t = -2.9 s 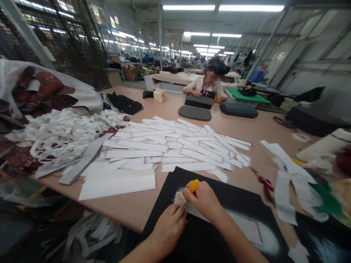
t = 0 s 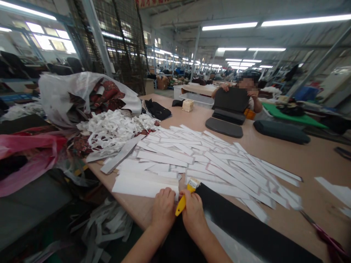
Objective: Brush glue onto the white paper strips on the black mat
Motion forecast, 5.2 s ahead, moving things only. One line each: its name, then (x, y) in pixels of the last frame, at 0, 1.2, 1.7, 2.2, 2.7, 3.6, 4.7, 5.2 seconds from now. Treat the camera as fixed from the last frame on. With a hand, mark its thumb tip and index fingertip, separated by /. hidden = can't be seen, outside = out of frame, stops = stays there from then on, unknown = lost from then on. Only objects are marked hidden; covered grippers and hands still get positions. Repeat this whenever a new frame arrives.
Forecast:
yellow-handled glue brush: (186, 197) (189, 199) outside outside outside outside outside outside
white paper strip: (145, 188) hidden (261, 234) outside outside (242, 259) (249, 262) (249, 262)
right hand: (186, 203)/(180, 195) (186, 205)/(183, 196) outside/(291, 255) outside outside outside outside outside

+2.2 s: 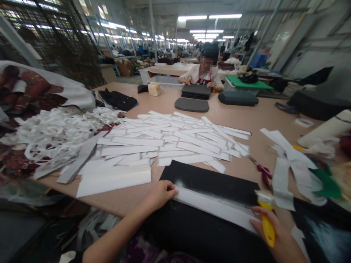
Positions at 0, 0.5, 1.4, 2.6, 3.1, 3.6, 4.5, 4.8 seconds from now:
yellow-handled glue brush: (267, 217) (262, 216) (258, 216) (345, 248) (286, 211) (266, 208) (183, 183) (191, 184)
white paper strip: (215, 207) (213, 206) (206, 204) stops
right hand: (253, 219)/(254, 211) (250, 218)/(250, 211) (259, 223)/(249, 209) outside/(340, 247) (284, 206)/(277, 203) (255, 199)/(260, 207) (186, 181)/(186, 182) (189, 186)/(192, 186)

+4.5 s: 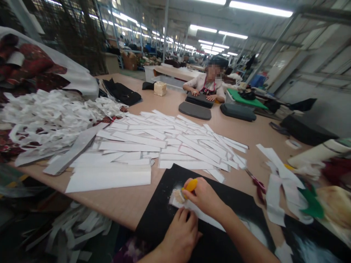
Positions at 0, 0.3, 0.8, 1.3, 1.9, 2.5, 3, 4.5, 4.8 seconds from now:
yellow-handled glue brush: (186, 189) (195, 191) (268, 226) (290, 254) (297, 233) (304, 255) (264, 243) (261, 236) (225, 213)
greyish strip with dark red underside: (206, 213) (206, 213) (206, 213) (206, 213) (206, 213) (214, 212) (217, 213) hidden hidden
white paper strip: (206, 218) (206, 218) (206, 218) (206, 218) (206, 218) (213, 218) (212, 214) hidden hidden
left hand: (201, 232)/(199, 220) (198, 229)/(199, 219) (213, 226)/(216, 224) (222, 233)/(227, 236) (241, 231)/(238, 236) (252, 233)/(249, 236) (242, 215)/(235, 215) (164, 124)/(166, 117) (179, 197)/(183, 195)
right hand: (189, 188)/(190, 189) (193, 193)/(195, 193) (268, 221)/(264, 223) (284, 247)/(278, 248) (295, 229)/(288, 226) (301, 253)/(296, 239) (264, 239)/(256, 231) (259, 244)/(250, 230) (221, 211)/(215, 206)

